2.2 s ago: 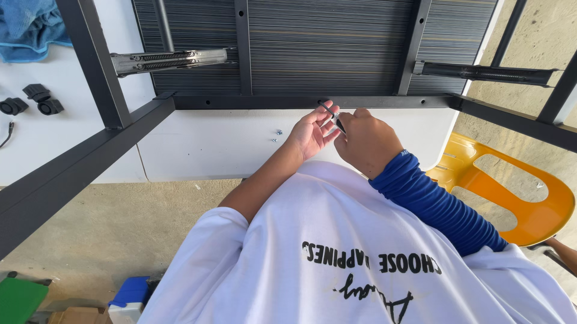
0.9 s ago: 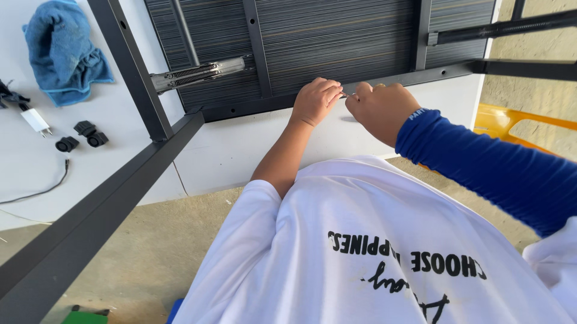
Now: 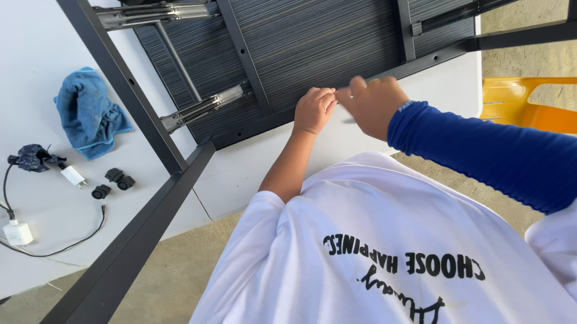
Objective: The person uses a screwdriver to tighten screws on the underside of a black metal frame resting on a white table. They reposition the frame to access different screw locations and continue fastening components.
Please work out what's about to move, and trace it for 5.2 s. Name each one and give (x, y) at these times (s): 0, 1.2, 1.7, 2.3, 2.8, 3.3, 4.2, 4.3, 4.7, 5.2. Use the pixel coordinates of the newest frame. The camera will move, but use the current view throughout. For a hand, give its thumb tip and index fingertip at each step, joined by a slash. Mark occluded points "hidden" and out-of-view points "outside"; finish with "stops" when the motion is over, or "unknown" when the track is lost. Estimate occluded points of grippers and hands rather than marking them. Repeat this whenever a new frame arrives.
left hand: (336, 99)/(334, 96) (338, 96)/(335, 93) (340, 99)/(339, 92) (340, 96)/(337, 92) (338, 97)/(337, 91) stops
right hand: (360, 108)/(347, 92) (358, 107)/(354, 102) (361, 109)/(363, 104) (366, 111)/(361, 100) (366, 112)/(364, 100) (364, 106)/(362, 99) (359, 89)/(368, 84) (357, 96)/(366, 82) (368, 108)/(364, 98) (355, 105)/(370, 88)

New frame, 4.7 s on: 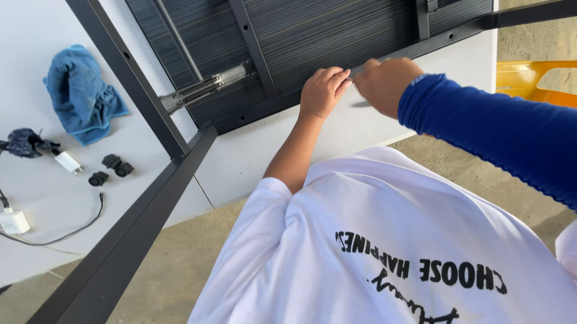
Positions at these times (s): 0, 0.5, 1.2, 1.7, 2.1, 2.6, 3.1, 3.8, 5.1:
left hand: (350, 81)/(348, 72) (350, 80)/(348, 73) (349, 79)/(348, 71) (347, 79)/(346, 71) (347, 79)/(346, 72) (348, 79)/(348, 71) (345, 85)/(344, 65) (341, 84)/(342, 62) (343, 83)/(342, 76)
right hand: (379, 94)/(375, 83) (365, 91)/(382, 73) (371, 93)/(372, 80) (378, 94)/(380, 79) (369, 91)/(376, 79) (366, 98)/(365, 69) (370, 94)/(356, 75) (359, 79)/(381, 74) (364, 90)/(364, 75)

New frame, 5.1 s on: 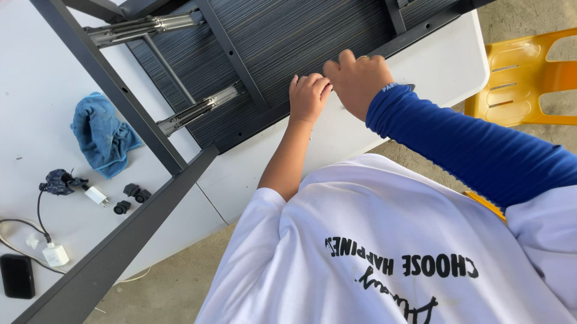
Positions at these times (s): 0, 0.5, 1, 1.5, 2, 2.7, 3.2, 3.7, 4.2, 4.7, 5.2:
right hand: (346, 90)/(344, 76) (353, 94)/(353, 71) (340, 95)/(352, 73) (346, 92)/(357, 76) (350, 81)/(360, 78) (350, 82)/(366, 66) (347, 79)/(358, 92) (344, 82)/(361, 90) (355, 92)/(354, 88) (351, 95)/(355, 92) (350, 92)/(349, 82)

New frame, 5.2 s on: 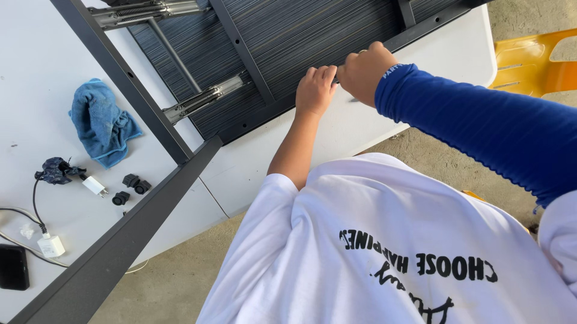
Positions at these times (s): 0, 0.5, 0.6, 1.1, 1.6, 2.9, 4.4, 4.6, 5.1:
screwdriver: (343, 76) (343, 76) hidden hidden hidden (341, 73) (406, 130) (390, 125) (393, 102)
left hand: (335, 85)/(333, 67) (334, 85)/(333, 65) (334, 87)/(333, 68) (331, 90)/(332, 72) (331, 92)/(330, 73) (328, 88)/(328, 70) (344, 91)/(339, 76) (356, 97)/(351, 65) (384, 95)/(374, 79)
right hand: (358, 82)/(357, 73) (365, 84)/(364, 66) (358, 87)/(355, 75) (351, 81)/(365, 68) (338, 82)/(357, 94) (361, 87)/(363, 83) (423, 139)/(416, 126) (405, 126)/(401, 115) (473, 35)/(484, 12)

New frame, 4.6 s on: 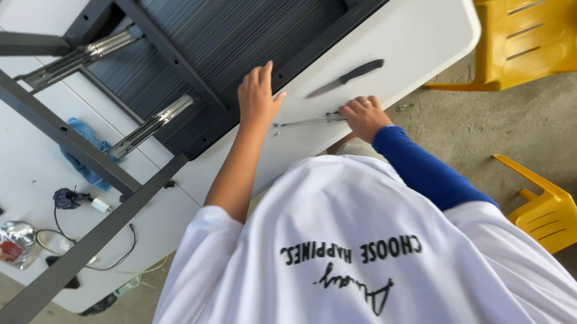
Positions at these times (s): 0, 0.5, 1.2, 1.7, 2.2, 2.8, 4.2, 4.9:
screwdriver: (325, 118) (280, 139) stops
black metal-framed folding table: (221, 27) (221, 27) (221, 27) (221, 27) (221, 27) (221, 27) (253, 61) (252, 59)
left hand: (283, 94)/(268, 63) (304, 91)/(292, 75) (364, 61)/(349, 53) (374, 67)/(362, 58) (375, 69)/(362, 61) (350, 65)/(344, 66) (375, 72)/(383, 76) (374, 65)/(382, 68)
right hand: (345, 117)/(339, 106) (424, 3)/outside outside outside outside outside outside outside

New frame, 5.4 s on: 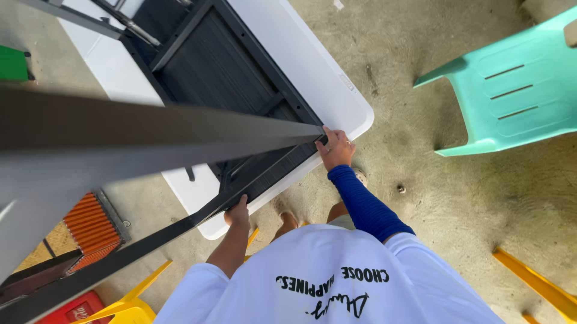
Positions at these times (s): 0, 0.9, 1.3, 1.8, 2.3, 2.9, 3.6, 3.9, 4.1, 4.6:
black metal-framed folding table: (215, 86) (192, 54) (192, 54) (192, 54) (192, 54) (191, 60) (185, 48) (185, 35) (184, 36) (201, 51)
left hand: (245, 194)/(243, 203) (145, 193)/(149, 189) (92, 166)/(101, 161) (88, 86)/(96, 82) (157, 33)/(160, 30) outside outside unknown
right hand: (317, 145)/(325, 129) (191, 178)/(202, 180) (178, 92)/(182, 72) (204, 110)/(216, 98) (174, 99)/(186, 87) (173, 89)/(181, 76) (160, 64)/(169, 58) (161, 50)/(170, 45) (161, 49)/(170, 46) (178, 56)/(187, 51)

